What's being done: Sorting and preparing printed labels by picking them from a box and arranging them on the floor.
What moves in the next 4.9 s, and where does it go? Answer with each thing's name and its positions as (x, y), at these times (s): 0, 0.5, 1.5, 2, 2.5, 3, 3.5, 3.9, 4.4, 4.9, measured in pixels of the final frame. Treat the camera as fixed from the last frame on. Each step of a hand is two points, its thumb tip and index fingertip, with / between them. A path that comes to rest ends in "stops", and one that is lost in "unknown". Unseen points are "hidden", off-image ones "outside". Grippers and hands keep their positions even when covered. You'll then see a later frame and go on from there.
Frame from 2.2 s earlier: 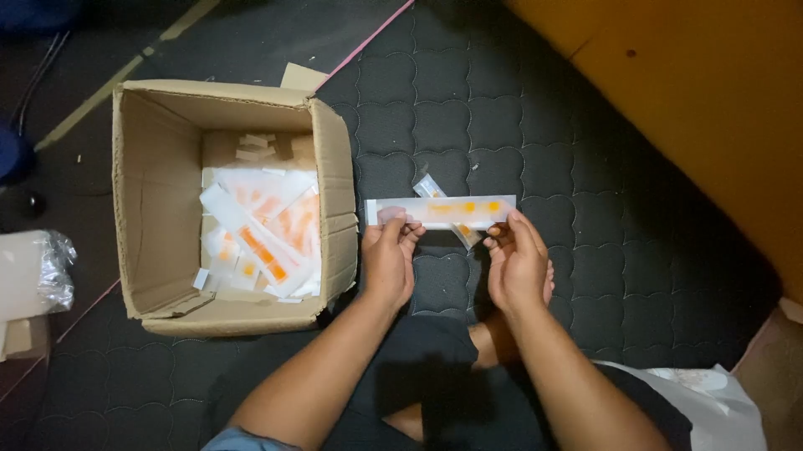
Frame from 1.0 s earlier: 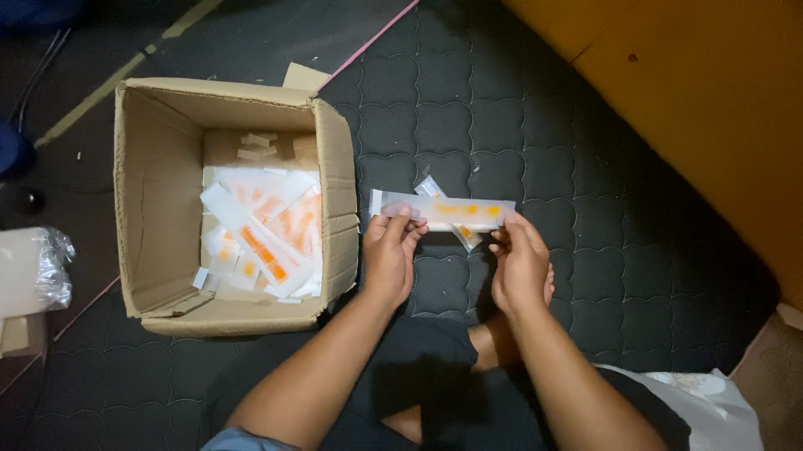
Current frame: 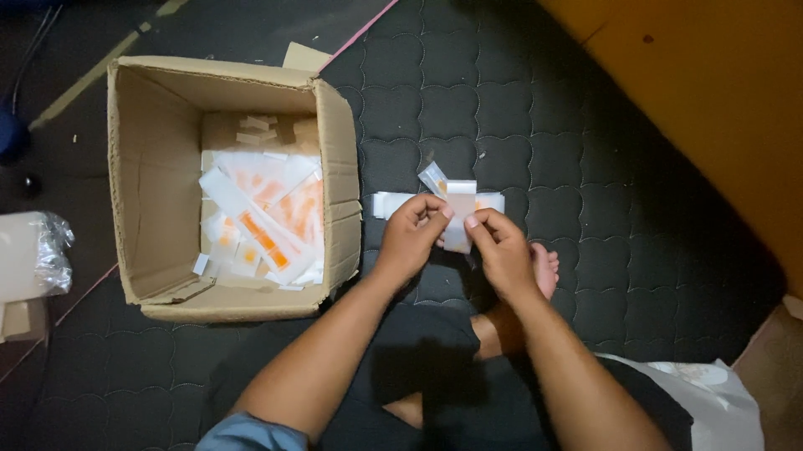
translucent plastic label sleeve with orange print: (459, 223) (434, 223) (421, 215) (421, 215) (422, 216) (423, 217) (430, 222) (489, 211) (492, 207) (482, 197)
left hand: (448, 211)/(449, 211) (419, 185)/(422, 186) (398, 177)/(402, 178) (399, 177)/(403, 179) (401, 178)/(405, 179) (403, 177)/(407, 180) (417, 182)/(419, 180) (455, 206)/(460, 217) (433, 210)/(436, 212) (399, 193)/(402, 201)
right hand: (469, 220)/(464, 229) (447, 241)/(441, 249) (443, 293)/(449, 288) (444, 295)/(449, 290) (443, 296)/(448, 291) (444, 296)/(446, 292) (420, 290)/(416, 282) (475, 215)/(474, 203) (507, 204)/(500, 187) (551, 195)/(540, 180)

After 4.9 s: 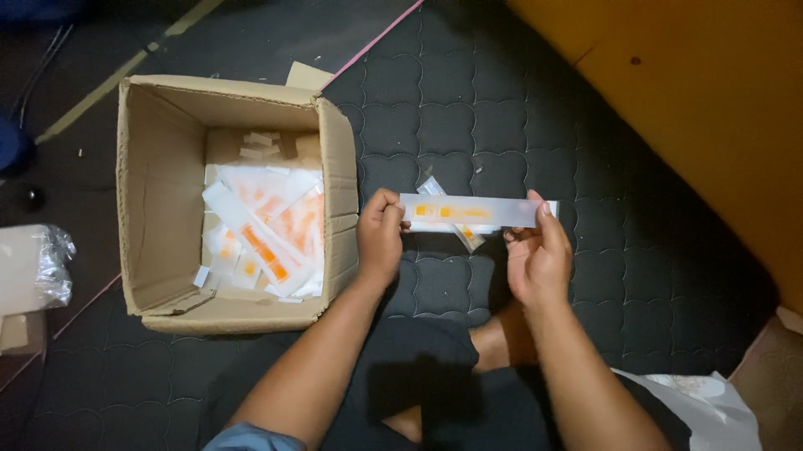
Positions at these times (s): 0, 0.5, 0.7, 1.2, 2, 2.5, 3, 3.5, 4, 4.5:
translucent plastic label sleeve with orange print: (478, 210) (476, 207) (475, 206) (473, 205) (474, 202) (472, 200) (467, 202) (468, 258) (472, 255) (472, 252)
left hand: (398, 207)/(400, 214) (397, 202)/(398, 208) (395, 202)/(398, 206) (393, 198)/(398, 202) (394, 191)/(398, 192) (392, 188)/(398, 188) (391, 187)/(397, 186) (460, 236)/(461, 232) (456, 230)/(461, 227) (455, 228)/(457, 235)
right hand: (545, 209)/(534, 194) (540, 211)/(531, 195) (540, 209)/(530, 194) (537, 209)/(528, 194) (535, 209)/(529, 193) (535, 211)/(528, 195) (522, 211)/(529, 195) (468, 239)/(466, 249) (478, 231)/(470, 235) (484, 230)/(467, 231)

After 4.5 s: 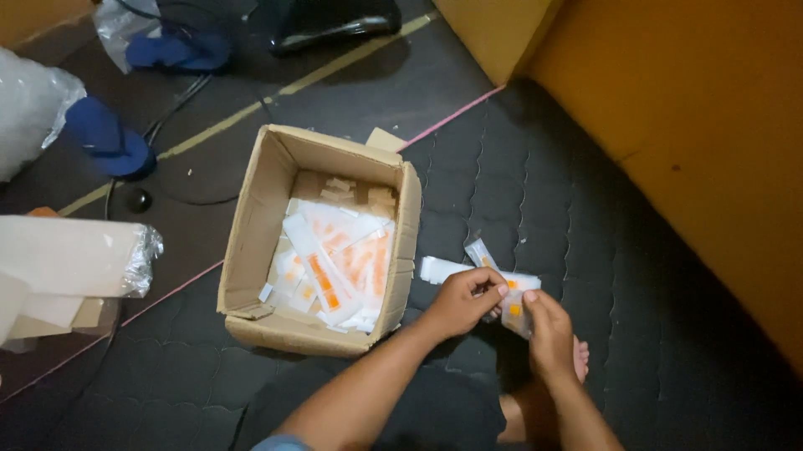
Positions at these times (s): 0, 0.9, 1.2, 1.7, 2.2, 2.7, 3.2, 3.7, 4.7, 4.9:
translucent plastic label sleeve with orange print: (517, 313) (484, 315) (481, 316) stops
left hand: (506, 288)/(506, 295) (460, 248)/(464, 255) (457, 246)/(462, 255) (460, 249)/(466, 250) (460, 247)/(465, 251) (461, 248)/(465, 254) stops
right hand: (530, 296)/(512, 294) (484, 368)/(474, 348) (481, 372)/(472, 361) (476, 381)/(474, 371) (473, 383)/(472, 376) (474, 378)/(467, 373) stops

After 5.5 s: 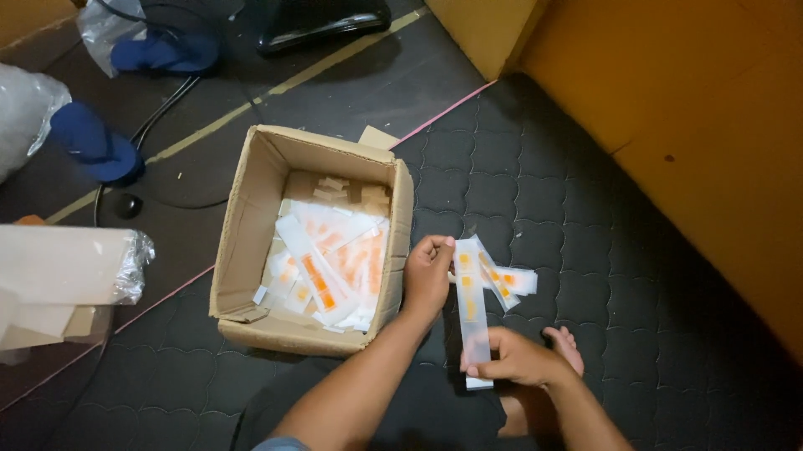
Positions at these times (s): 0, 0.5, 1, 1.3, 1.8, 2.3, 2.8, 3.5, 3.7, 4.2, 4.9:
right hand: (468, 370)/(463, 368) (467, 371)/(462, 368) (465, 372)/(462, 370) (462, 372)/(461, 373) (464, 371)/(462, 371) (459, 368)/(461, 362) (460, 368)/(460, 365) (461, 370)/(462, 368) (459, 371)/(461, 369) (460, 371)/(463, 371) (458, 336)/(458, 336)

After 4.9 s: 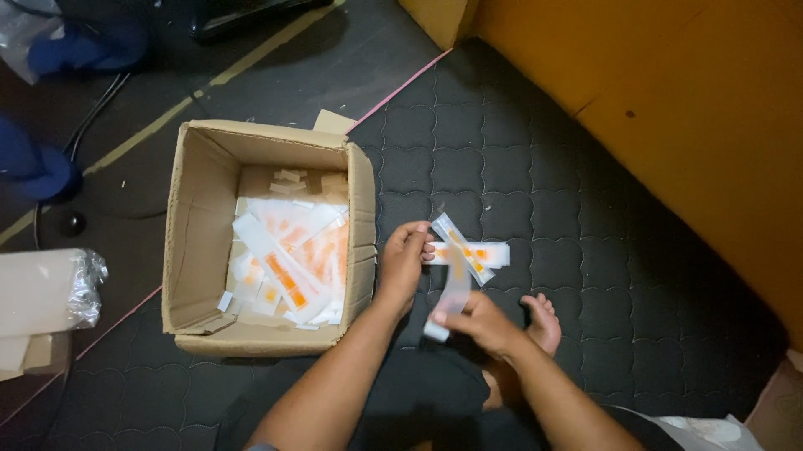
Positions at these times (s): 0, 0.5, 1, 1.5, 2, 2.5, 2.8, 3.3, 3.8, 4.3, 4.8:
translucent plastic label sleeve with orange print: (455, 282) (511, 265) (490, 250) (467, 238) (465, 236) (465, 237) (466, 237) stops
left hand: (422, 229)/(427, 225) (478, 267)/(471, 264) (433, 243)/(433, 238) (407, 232)/(405, 228) (406, 231)/(404, 227) (404, 231)/(404, 229) (405, 231)/(404, 229) (406, 230)/(404, 227) (404, 229)/(403, 227) (404, 226)/(404, 225) (410, 224)/(409, 223)
right hand: (433, 319)/(433, 318) (481, 256)/(474, 249) (491, 250)/(488, 259) (501, 248)/(498, 258) (535, 247)/(518, 251) (533, 248)/(518, 250) (535, 249)/(519, 252) (537, 252)/(521, 237) (537, 252)/(522, 234) stops

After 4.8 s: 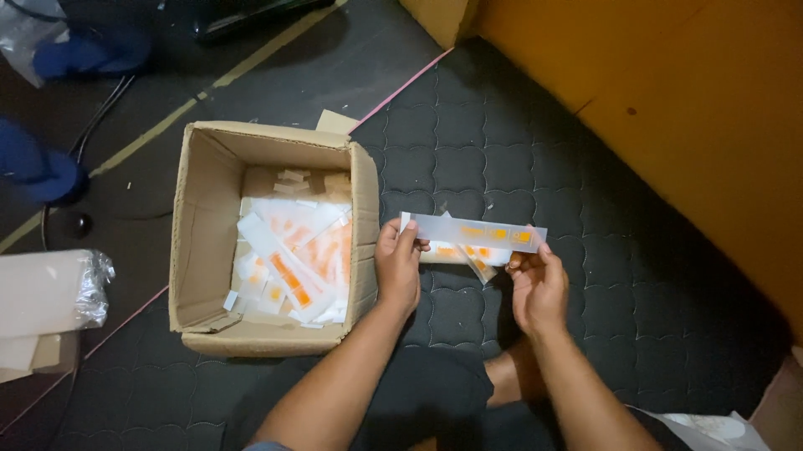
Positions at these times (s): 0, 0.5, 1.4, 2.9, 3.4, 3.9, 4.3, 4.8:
right hand: (545, 247)/(527, 229) (545, 246)/(524, 234) (543, 249)/(524, 238) (540, 244)/(526, 247) stops

